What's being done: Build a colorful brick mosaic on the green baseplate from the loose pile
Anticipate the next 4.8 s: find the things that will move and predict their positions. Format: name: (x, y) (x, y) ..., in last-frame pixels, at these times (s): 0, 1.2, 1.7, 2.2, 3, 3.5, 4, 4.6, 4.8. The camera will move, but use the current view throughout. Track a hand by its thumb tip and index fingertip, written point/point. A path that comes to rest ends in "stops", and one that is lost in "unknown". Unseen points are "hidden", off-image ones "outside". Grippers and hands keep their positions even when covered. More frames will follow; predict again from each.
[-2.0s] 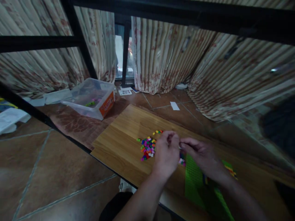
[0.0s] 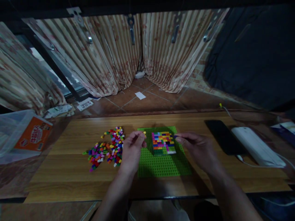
small yellow brick: (145, 133) hidden (155, 139) (163, 143) (161, 144) (150, 137) (150, 137) (152, 138) (154, 139)
small dark blue brick: (175, 136) (166, 145) hidden hidden hidden hidden hidden hidden hidden
left hand: (147, 134)/(147, 136) (156, 139)/(156, 141) (156, 141)/(157, 140) (165, 145)/(165, 145) (162, 145)/(162, 146) (151, 138)/(151, 138) (152, 138)/(152, 139) (154, 140)/(156, 139) (155, 141)/(157, 140)
right hand: (176, 138)/(175, 137) (165, 145)/(169, 144) (172, 139)/(172, 138) (166, 143)/(165, 145) (172, 144)/(171, 143) (170, 146)/(169, 146) (168, 146)/(169, 148) (167, 145)/(172, 145) (166, 146)/(171, 145)

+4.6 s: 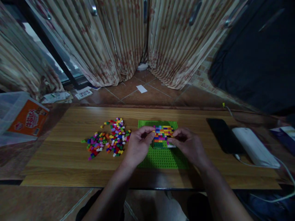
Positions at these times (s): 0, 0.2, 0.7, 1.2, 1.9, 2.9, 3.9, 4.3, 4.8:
small yellow brick: (154, 131) (156, 132) (155, 132) (158, 132) (172, 139) (170, 136) hidden hidden hidden
small pink brick: hidden hidden hidden hidden hidden hidden (133, 141) (144, 137) (179, 135)
left hand: (156, 133)/(158, 132) (157, 134)/(158, 133) (157, 134)/(158, 134) (159, 134)/(159, 132) (148, 129)/(148, 126) (158, 135)/(155, 133) (120, 124)/(120, 122) (128, 126)/(128, 124) (152, 136)/(153, 130)
right hand: (168, 139)/(173, 139) (167, 140)/(172, 140) (166, 140)/(171, 140) (173, 134)/(172, 135) (175, 141)/(175, 139) (170, 137)/(172, 137) (135, 143)/(134, 143) (146, 139)/(143, 139) (180, 135)/(181, 136)

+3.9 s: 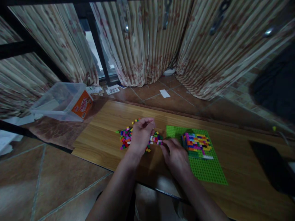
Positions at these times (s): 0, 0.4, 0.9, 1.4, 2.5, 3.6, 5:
small pink brick: (160, 142) (178, 141) (215, 149) (210, 148) (210, 145) hidden hidden
left hand: (157, 123)/(155, 121) (163, 127)/(162, 125) (184, 143)/(185, 137) (187, 146)/(189, 142) (186, 148)/(189, 147) (183, 147)/(189, 138) (135, 118)/(135, 116)
right hand: (163, 145)/(161, 144) (180, 143)/(177, 143) (218, 150)/(216, 151) (210, 148)/(210, 150) (210, 144)/(206, 147) (212, 142)/(213, 143) (147, 142)/(146, 140)

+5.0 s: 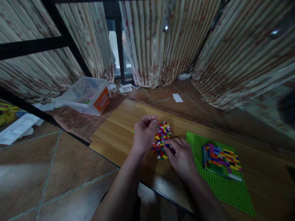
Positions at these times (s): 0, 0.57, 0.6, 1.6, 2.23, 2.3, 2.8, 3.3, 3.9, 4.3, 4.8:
blue brick: (166, 145) (166, 145) (166, 145) (233, 163) (221, 162) (221, 162) hidden hidden hidden hidden hidden
left hand: (159, 120)/(158, 118) (164, 122)/(163, 120) (164, 122)/(163, 120) (207, 154)/(210, 154) (213, 157)/(215, 156) (215, 158)/(216, 156) (220, 162)/(212, 153) (222, 164)/(209, 151) (173, 151)/(176, 146) (173, 149)/(175, 147) (175, 148)/(178, 143)
right hand: (165, 146)/(163, 143) (166, 147)/(163, 142) (166, 147)/(163, 143) (239, 168)/(232, 160) (227, 166)/(223, 163) (227, 165)/(223, 163) (229, 170)/(223, 164) (229, 174)/(224, 166) (211, 174)/(204, 168) (205, 169)/(197, 163) (203, 167)/(194, 162)

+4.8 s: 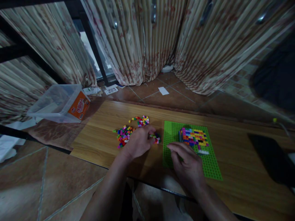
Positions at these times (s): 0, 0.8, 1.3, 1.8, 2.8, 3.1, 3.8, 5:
small white brick: hidden (176, 146) (184, 141) (189, 143) (197, 143) (197, 144) (196, 144) (187, 138)
small yellow brick: hidden (177, 145) (184, 138) (188, 140) (178, 130) (177, 130) (177, 130) (180, 130)
left hand: (153, 139)/(156, 134) (181, 143)/(176, 142) (186, 140)/(182, 141) (191, 141)/(186, 145) (180, 133)/(175, 134) (179, 133)/(175, 134) (178, 133)/(176, 134) (181, 132)/(179, 134)
right hand: (174, 151)/(166, 148) (176, 149)/(174, 145) (187, 145)/(185, 138) (190, 143)/(187, 144) (199, 145)/(197, 145) (199, 146)/(197, 145) (196, 144)/(198, 146) (191, 141)/(187, 140)

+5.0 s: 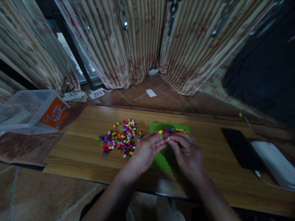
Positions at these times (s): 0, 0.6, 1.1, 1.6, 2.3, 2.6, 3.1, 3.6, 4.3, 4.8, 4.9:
small white brick: (168, 139) (181, 143) (180, 143) (180, 143) hidden hidden hidden hidden hidden hidden hidden
small yellow brick: (160, 132) (162, 135) (164, 137) (166, 140) (174, 141) (176, 143) (192, 139) (183, 143) hidden hidden hidden
left hand: (161, 134)/(160, 136) (164, 138)/(163, 138) (165, 139)/(164, 139) (167, 141)/(165, 141) (173, 143)/(173, 145) (174, 146)/(175, 148) (168, 139)/(168, 142) (166, 139)/(165, 142) stops
right hand: (172, 141)/(168, 140) (182, 145)/(182, 143) (180, 144)/(181, 143) (179, 143)/(182, 144) (182, 144)/(181, 140) (177, 146)/(175, 146) (193, 142)/(189, 142) (184, 145)/(182, 145) (189, 139)/(188, 140) (181, 137)/(185, 133) (180, 138)/(185, 133)

